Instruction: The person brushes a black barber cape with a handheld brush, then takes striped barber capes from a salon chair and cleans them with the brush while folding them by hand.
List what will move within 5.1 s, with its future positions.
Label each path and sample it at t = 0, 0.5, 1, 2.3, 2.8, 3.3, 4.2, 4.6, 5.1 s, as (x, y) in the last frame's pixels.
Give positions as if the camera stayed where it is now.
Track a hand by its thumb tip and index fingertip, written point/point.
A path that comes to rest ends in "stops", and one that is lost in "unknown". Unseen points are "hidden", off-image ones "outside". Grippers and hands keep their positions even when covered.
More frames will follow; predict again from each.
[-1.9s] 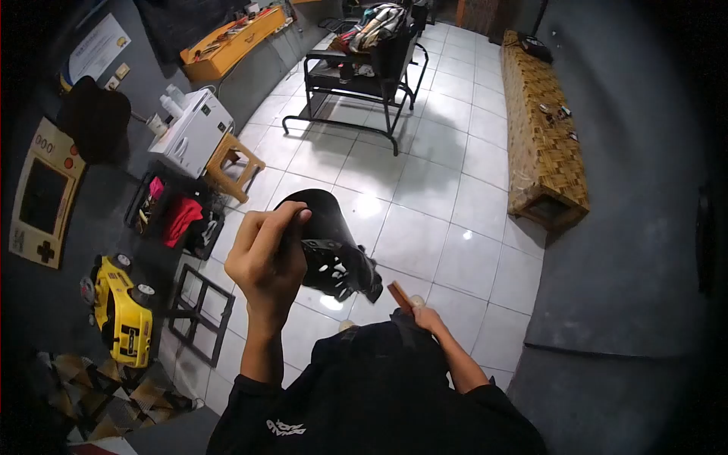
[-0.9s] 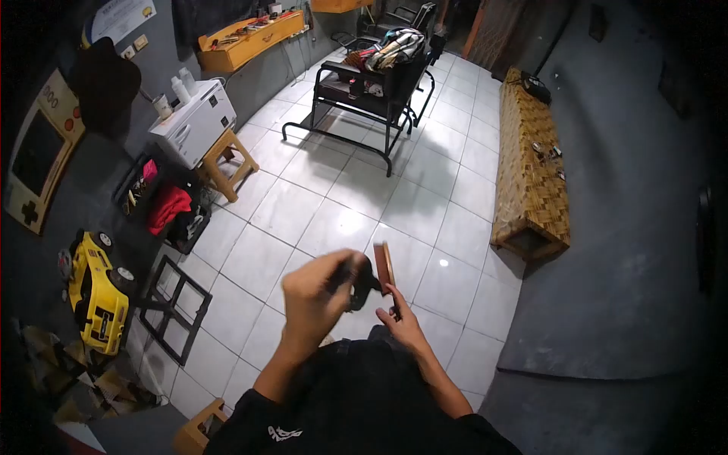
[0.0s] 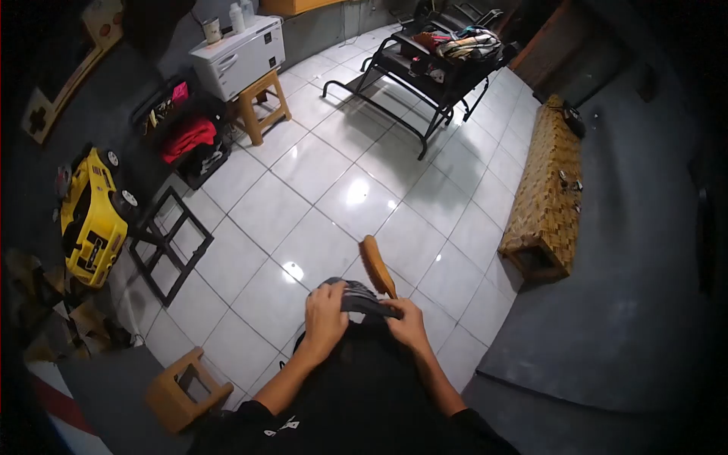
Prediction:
black barber cape with straps: (359, 300) (347, 302) (371, 293) (421, 216) (387, 281) (368, 253) (369, 264) (412, 259) (364, 276)
wooden handheld brush: (378, 268) (422, 267) (451, 249) (506, 209) (419, 237) (399, 296) (395, 310) (477, 206) (395, 292)
left hand: (340, 310)/(343, 286) (359, 332)/(365, 320) (404, 318)/(399, 300) (386, 245)/(410, 214) (349, 269)/(362, 260) (337, 317)/(349, 310) (342, 321)/(354, 316) (358, 267)/(379, 238) (338, 315)/(349, 310)
right hand: (386, 316)/(382, 302) (405, 312)/(406, 297) (419, 290)/(427, 278) (463, 250)/(462, 222) (426, 283)/(416, 272) (407, 320)/(398, 316) (410, 323)/(401, 320) (455, 275)/(453, 253) (411, 317)/(403, 311)

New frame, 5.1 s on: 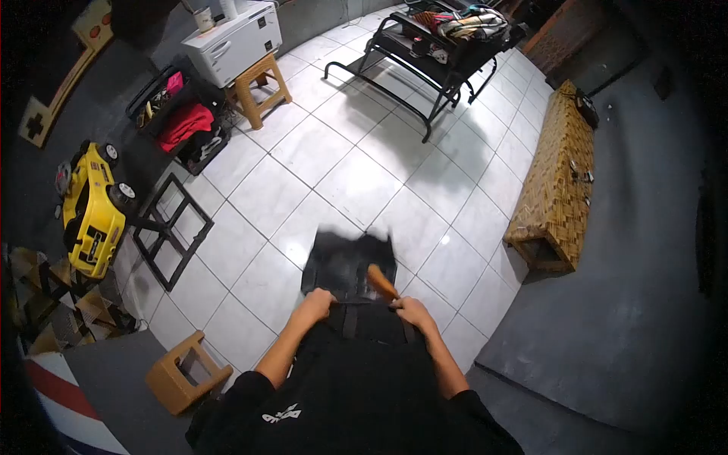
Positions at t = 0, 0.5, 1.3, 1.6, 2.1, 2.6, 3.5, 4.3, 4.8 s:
black barber cape with straps: (350, 267) (377, 250) (390, 245) (360, 254) (365, 264) (395, 220) (444, 239) (416, 260) (422, 275)
wooden handheld brush: (383, 284) (483, 218) (486, 198) (383, 300) (423, 210) (465, 189) (537, 184) (446, 198) (447, 217)
left hand: (321, 307)/(333, 302) (319, 278)/(337, 247) (330, 259)/(344, 231) (322, 311)/(332, 305) (323, 246)/(315, 233) (382, 252)/(346, 209) (407, 277)/(406, 258) (445, 209)/(458, 202) (408, 282)/(413, 251)
right hand: (399, 311)/(391, 304) (428, 265)/(427, 247) (444, 263)/(441, 234) (396, 315)/(390, 309) (411, 271)/(409, 254) (439, 256)/(440, 236) (498, 236)/(505, 206) (428, 255)/(433, 247) (436, 262)/(438, 273)

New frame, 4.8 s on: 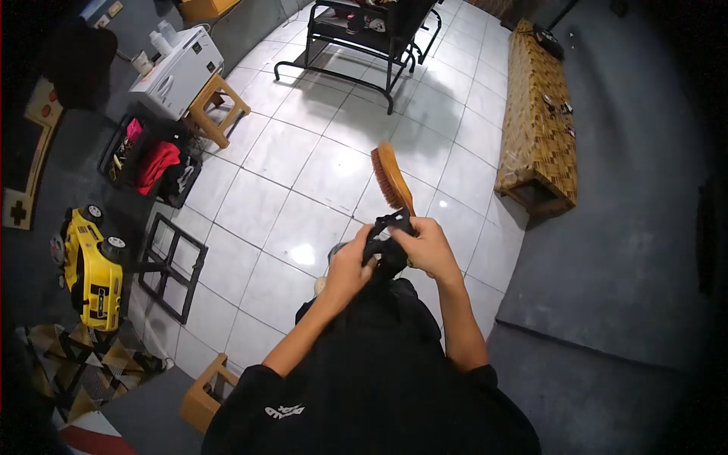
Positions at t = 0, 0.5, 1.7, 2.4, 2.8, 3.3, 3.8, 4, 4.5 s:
black barber cape with straps: (384, 248) (394, 239) (374, 163) (355, 144) (383, 148) (411, 157) (431, 162) (377, 168) (350, 204)
wooden handheld brush: (392, 182) (410, 173) (399, 195) (362, 207) (397, 196) (393, 267) (377, 244) (369, 269) (418, 216)
left hand: (374, 258)/(371, 226) (360, 239)/(374, 225) (354, 156)/(359, 131) (345, 120)/(333, 91) (371, 148)/(362, 110) (360, 125)/(369, 120) (410, 148)/(415, 100) (349, 150)/(339, 101) (360, 221)/(309, 190)
right hand: (392, 231)/(400, 243) (431, 228)/(426, 217) (403, 238)/(397, 240) (367, 247)/(358, 241) (399, 239)/(400, 234) (410, 283)/(412, 271) (390, 258)/(392, 255) (396, 277)/(408, 279) (387, 253)/(376, 250)

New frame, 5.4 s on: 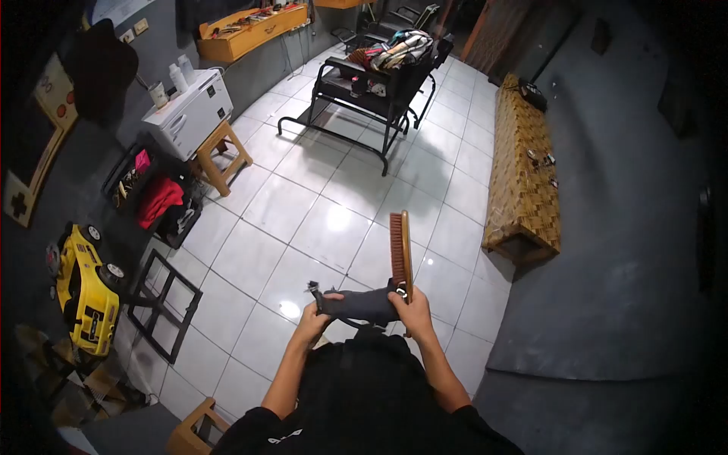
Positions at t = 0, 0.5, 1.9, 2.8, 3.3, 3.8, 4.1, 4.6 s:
black barber cape with straps: (362, 305) (372, 272) (361, 312) (367, 308) (346, 322) (359, 325) (350, 311) (373, 306)
wooden handheld brush: (402, 255) (420, 290) (408, 260) (422, 256) (375, 310) (411, 278) (430, 263) (425, 249)
left hand: (336, 309)/(340, 296) (348, 299)/(341, 300) (328, 316)/(318, 322) (328, 315)/(316, 312) (333, 343)/(329, 336) (320, 325)/(319, 318) (311, 301)/(309, 295) (338, 304)/(316, 280)
right hand: (392, 295)/(398, 294) (409, 300)/(411, 289) (409, 298)/(408, 301) (421, 298)/(421, 302) (389, 335)/(393, 332) (405, 319)/(398, 316) (410, 302)/(409, 298) (409, 296)/(398, 290)

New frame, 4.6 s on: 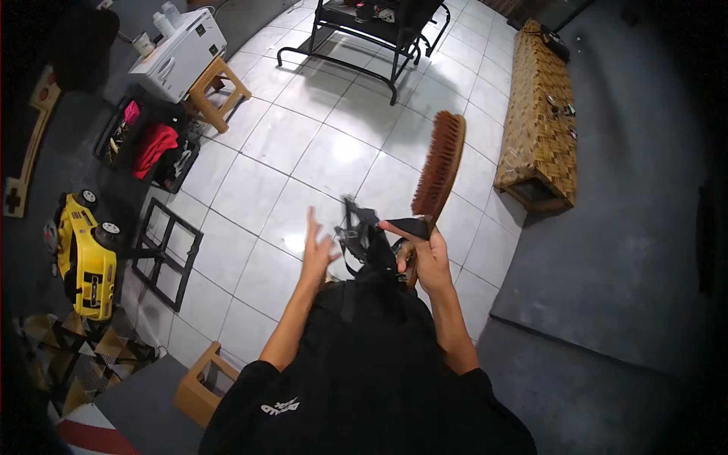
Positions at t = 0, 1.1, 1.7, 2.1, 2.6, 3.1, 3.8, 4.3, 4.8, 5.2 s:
black barber cape with straps: (373, 241) (349, 231) (377, 252) (370, 240) (375, 230) (355, 233) (362, 234) (361, 215) (352, 179) (361, 242)
wooden handheld brush: (438, 176) (383, 208) (395, 215) (424, 202) (411, 193) (405, 197) (406, 193) (467, 225) (435, 200) (369, 197)
left hand: (335, 238)/(312, 211) (342, 212)/(347, 209) (379, 224)/(367, 194) (407, 275)/(420, 247) (376, 257)/(364, 252) (370, 260)/(382, 241) (353, 253)/(361, 238) (324, 196)/(328, 182) (353, 210)/(370, 201) (365, 229)/(363, 219)
right hand: (417, 231)/(404, 224) (394, 242)/(384, 251) (390, 271)/(391, 254) (425, 240)/(416, 243) (382, 261)/(403, 243) (377, 257)/(388, 243) (385, 253)/(389, 241) (427, 248)/(428, 237) (421, 238)/(418, 231) (370, 251)/(362, 247)

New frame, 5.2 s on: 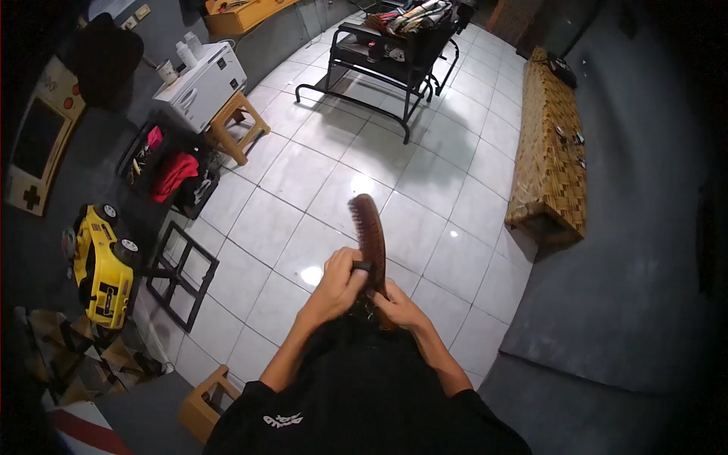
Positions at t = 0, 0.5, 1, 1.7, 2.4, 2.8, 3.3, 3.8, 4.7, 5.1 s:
black barber cape with straps: (359, 284) (357, 289) (361, 271) (382, 264) (384, 256) (391, 242) (372, 289) (370, 289) (383, 286) (377, 291)
wooden handheld brush: (370, 242) (373, 246) (417, 240) (425, 243) (452, 239) (441, 239) (399, 246) (396, 240) (458, 259) (401, 257)
left hand: (362, 273)/(360, 264) (341, 291)/(349, 273) (330, 290)/(327, 279) (368, 274)/(367, 263) (338, 263)/(333, 240) (390, 293)/(398, 253) (374, 289)/(394, 256) (345, 266)/(342, 258) (338, 263)/(341, 259) (382, 291)/(386, 280)
right hand: (369, 292)/(362, 288) (377, 293)/(376, 288) (395, 277)/(395, 275) (398, 288)/(395, 285) (417, 278)/(413, 273) (402, 284)/(400, 270) (414, 289)/(415, 268) (397, 284)/(396, 282) (423, 287)/(418, 286) (393, 303)/(398, 309)

